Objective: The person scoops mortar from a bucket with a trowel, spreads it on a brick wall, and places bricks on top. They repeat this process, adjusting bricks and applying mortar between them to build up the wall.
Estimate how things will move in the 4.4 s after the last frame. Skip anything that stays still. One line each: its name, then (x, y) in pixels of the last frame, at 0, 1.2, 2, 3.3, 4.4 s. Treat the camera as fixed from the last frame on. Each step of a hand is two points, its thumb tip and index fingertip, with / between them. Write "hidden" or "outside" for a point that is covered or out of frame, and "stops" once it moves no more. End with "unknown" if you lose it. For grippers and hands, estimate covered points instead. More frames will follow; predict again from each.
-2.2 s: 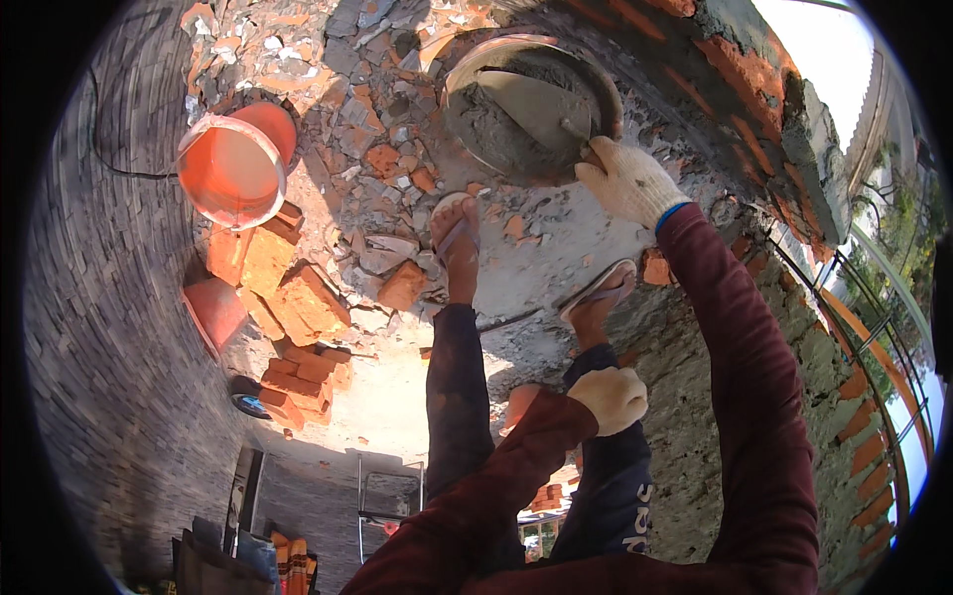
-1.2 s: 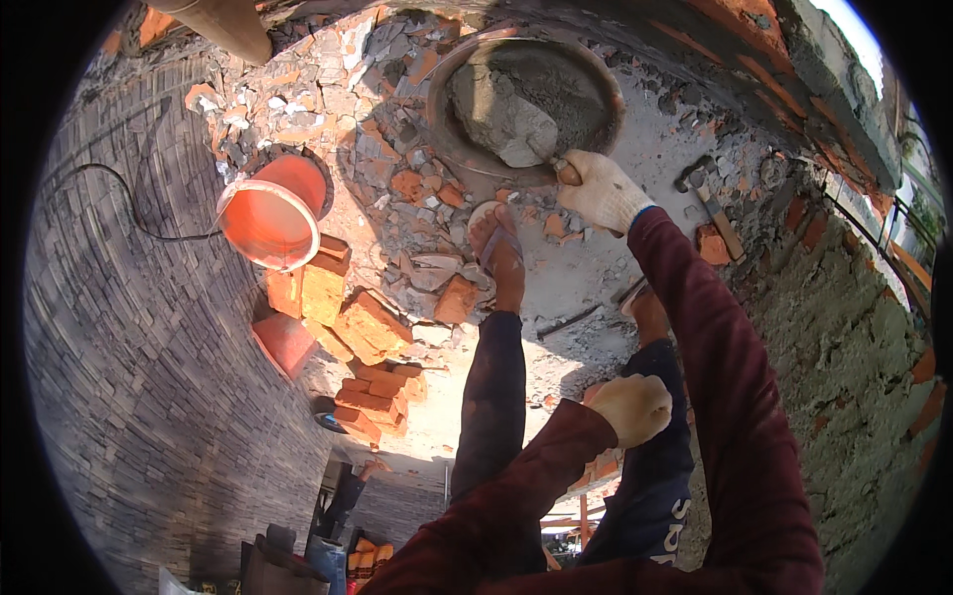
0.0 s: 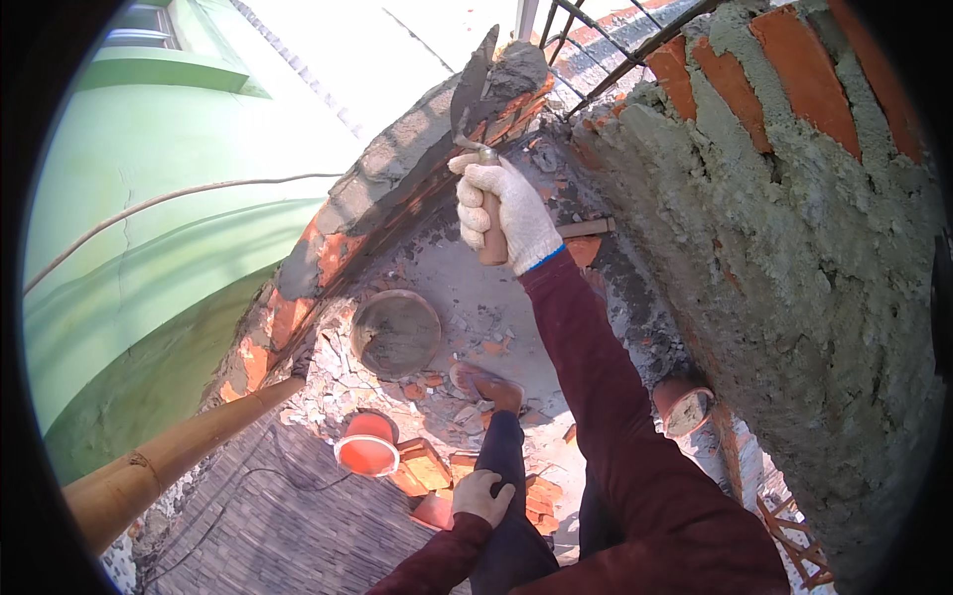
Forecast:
steel trowel with wooden handle: (469, 126) (523, 143) (552, 159) (424, 92) (401, 337)
left hand: (511, 488)/(498, 480) (530, 477)/(518, 473) (532, 485)/(518, 480) (536, 482)/(525, 479) (478, 432)/(470, 424)
right hand: (476, 163)/(459, 169) (538, 183)/(551, 183) (569, 180)/(547, 189) (455, 95)/(458, 88) (438, 316)/(424, 312)

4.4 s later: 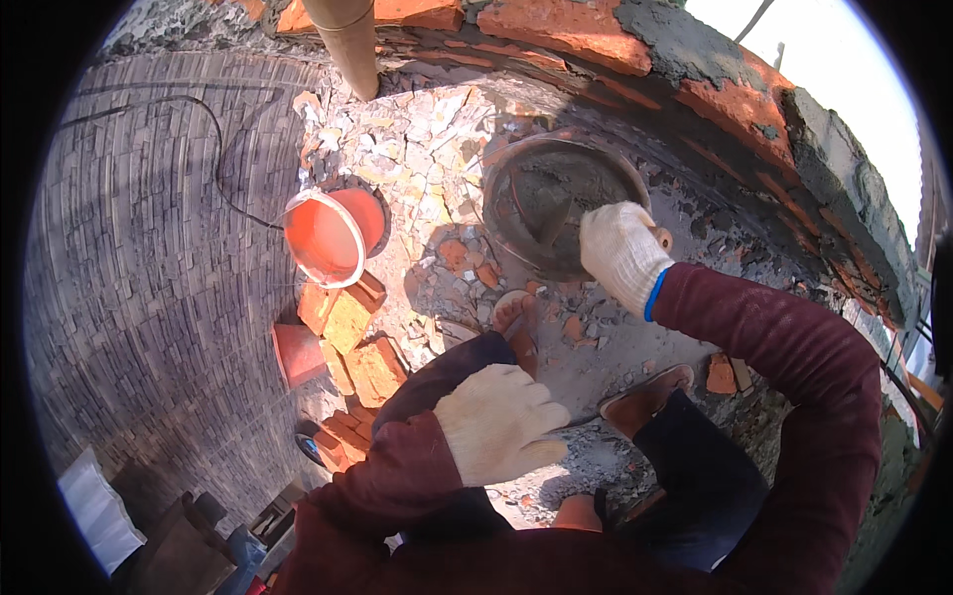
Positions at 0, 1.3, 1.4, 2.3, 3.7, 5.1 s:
steel trowel with wooden handle: (563, 220) (595, 230) (593, 229) (734, 241) (857, 267) (865, 103)
left hand: (556, 455)/(550, 429) (541, 442)/(542, 437) (540, 439)/(539, 434) (565, 424)/(567, 411) (570, 416)/(576, 408) (567, 428)/(575, 421)
right hand: (626, 269)/(622, 246) (622, 264)/(628, 254) (617, 267)/(623, 253) (771, 340)/(768, 283) (874, 346)/(873, 331) (904, 167)/(899, 136)

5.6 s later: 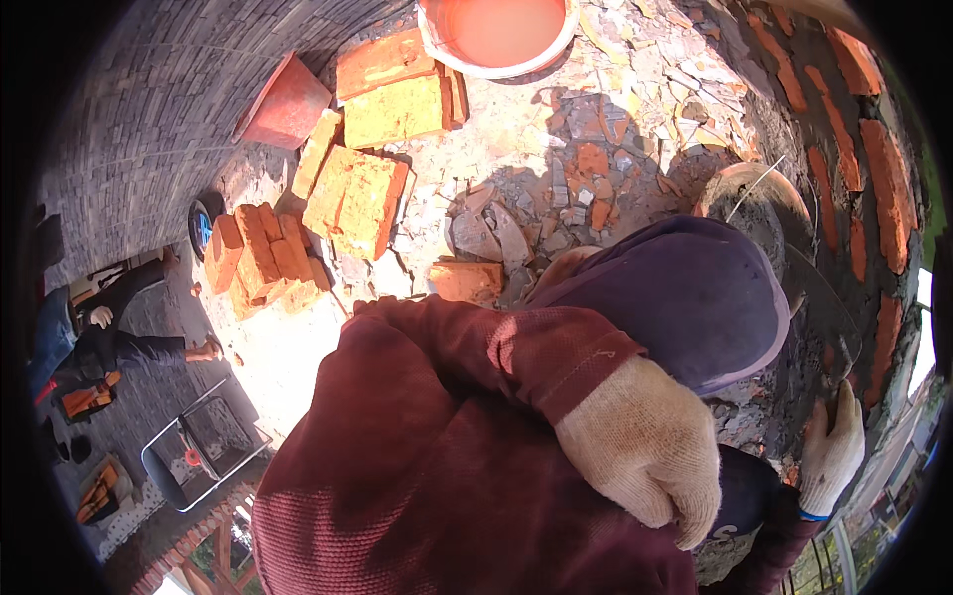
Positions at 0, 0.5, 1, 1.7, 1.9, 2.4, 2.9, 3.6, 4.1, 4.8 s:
steel trowel with wooden handle: (831, 327) (823, 285) (820, 290) (832, 283) (860, 334) (848, 498) (818, 532) (736, 545) (699, 557) (691, 558)
orange clay brick: (395, 112) (411, 108) (428, 104) (424, 116) (454, 110) (613, 95) (917, 200) (859, 559) (844, 544) (837, 521)
left hand: (660, 529)/(684, 529) (425, 161)/(419, 89) (420, 132)/(439, 79) (414, 136)/(421, 82) (523, 186)/(538, 146) (588, 202)/(587, 180) unknown
right hand: (828, 406)/(848, 383) (818, 362)/(834, 336) (815, 366)/(831, 341) (814, 356)/(822, 350) (822, 395)/(834, 381) (800, 530)/(810, 491) (752, 565)/(779, 531) (700, 587)/(702, 567) (680, 585)/(672, 574) outside/(665, 579)

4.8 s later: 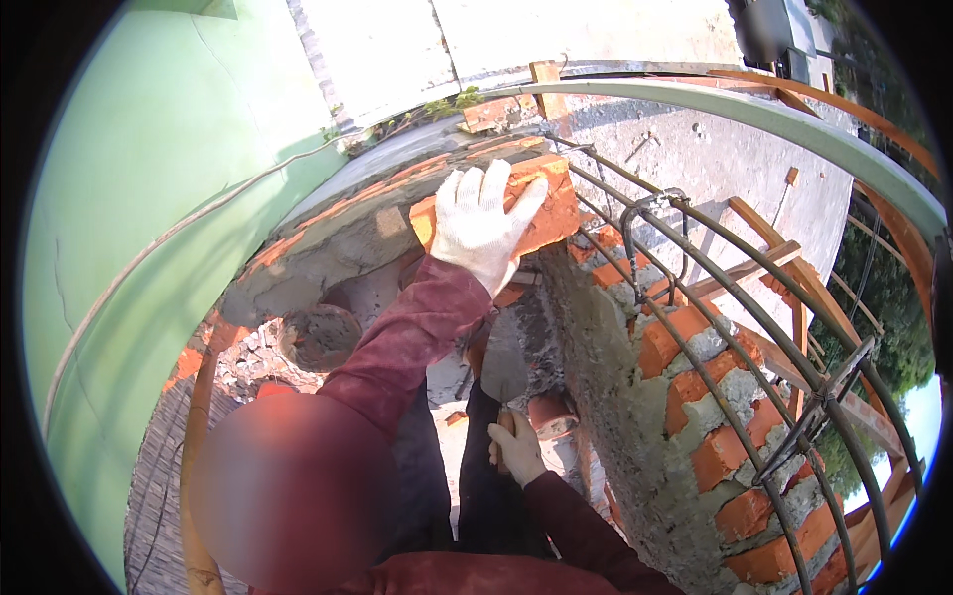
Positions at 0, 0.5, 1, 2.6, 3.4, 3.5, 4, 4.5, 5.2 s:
steel trowel with wooden handle: (505, 379) (495, 379) (492, 375) (534, 240) (550, 251) (554, 247) (546, 160) (456, 181) (521, 127)
orange clay brick: (502, 208) (504, 195) (508, 192) (501, 196) (500, 203) (498, 200) (503, 196) (518, 190) (512, 195)
left hand: (509, 249)/(538, 185) (508, 230)/(533, 169) (513, 234)/(540, 169) (461, 257)/(463, 186) (461, 266)/(461, 206) (461, 264)/(461, 205) (511, 290)/(521, 235) (524, 244)/(531, 208) (536, 257)/(543, 209)
right hand: (490, 427)/(496, 415) (485, 430)/(490, 417) (483, 427)/(486, 416) (510, 316)/(534, 288) (519, 324)/(546, 293) (518, 322)/(544, 292) (574, 275)/(585, 209) (501, 261)/(493, 208) (562, 159)/(572, 153)

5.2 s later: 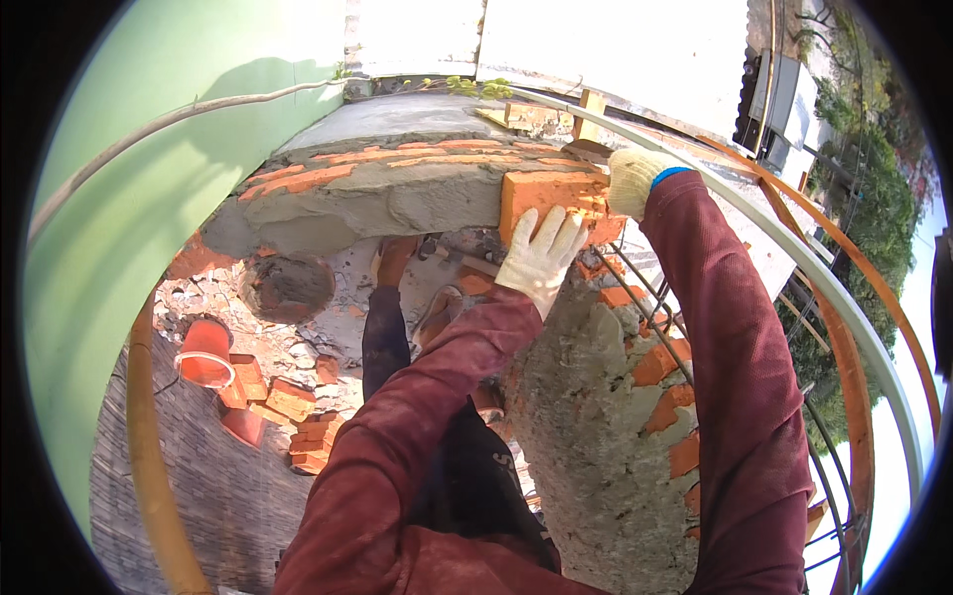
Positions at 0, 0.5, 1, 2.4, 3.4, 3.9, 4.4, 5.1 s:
steel trowel with wooden handle: (593, 153) (579, 162) (577, 173) (558, 271) (522, 340) (447, 360) (544, 302) (393, 279)
left hand: (557, 264)/(582, 227) (561, 263)/(580, 225) (560, 267)/(575, 233) (505, 248)/(533, 205) (459, 333)/(465, 294) (364, 394)/(355, 375) (382, 412)/(377, 391) (205, 424)/(193, 428)
right hand: (620, 195)/(624, 192) (589, 232)/(594, 222) (592, 257)/(603, 221) (525, 340)/(552, 316) (474, 387)/(483, 383) (432, 413)/(440, 403) (555, 355)/(563, 338) (439, 319)/(419, 291)

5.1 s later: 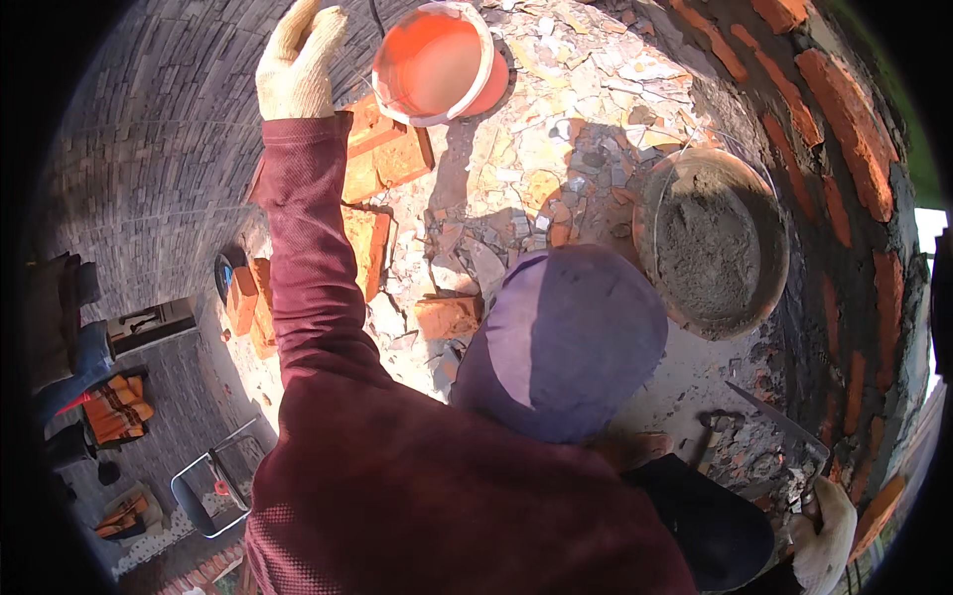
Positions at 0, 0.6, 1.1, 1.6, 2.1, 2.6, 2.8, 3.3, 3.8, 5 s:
steel trowel with wooden handle: (801, 436) (820, 364) (828, 346) (842, 324) (837, 372) hidden hidden outside (795, 573) hidden
orange clay brick: (368, 125) (383, 120) (394, 164) (446, 229) (490, 205) (468, 165) (749, 134) (915, 426) (906, 409) (901, 416)
left hand: (349, 29)/(334, 4) (375, 158)/(358, 94) (374, 202)/(371, 143) (426, 221)/(451, 202) (498, 216)/(435, 180) (489, 216)/(485, 118) (667, 254)/(751, 47) unknown
right hand: (799, 522)/(818, 479) (814, 459)/(827, 432) (821, 448)/(837, 415) (823, 432)/(838, 399) (809, 473)/(834, 436) (835, 572)/(866, 540) outside/(820, 594) (754, 590)/(773, 577) (762, 571)/(783, 560) unknown

